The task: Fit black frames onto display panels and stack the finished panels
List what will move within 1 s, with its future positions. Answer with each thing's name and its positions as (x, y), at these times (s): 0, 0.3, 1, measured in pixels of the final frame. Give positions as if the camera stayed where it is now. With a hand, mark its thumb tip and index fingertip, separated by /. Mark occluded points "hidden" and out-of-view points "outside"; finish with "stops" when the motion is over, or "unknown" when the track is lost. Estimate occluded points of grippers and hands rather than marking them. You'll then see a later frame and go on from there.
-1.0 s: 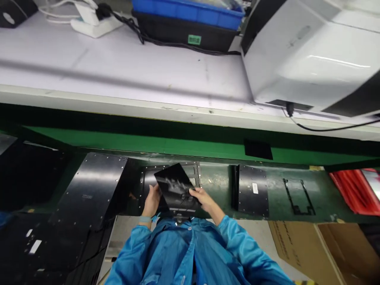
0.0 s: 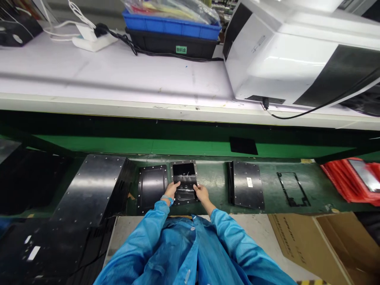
left hand: (182, 181)/(180, 183) (179, 196)/(174, 192) (179, 197)/(174, 194)
right hand: (194, 186)/(196, 191) (195, 186)/(197, 191) (198, 195)/(202, 193)

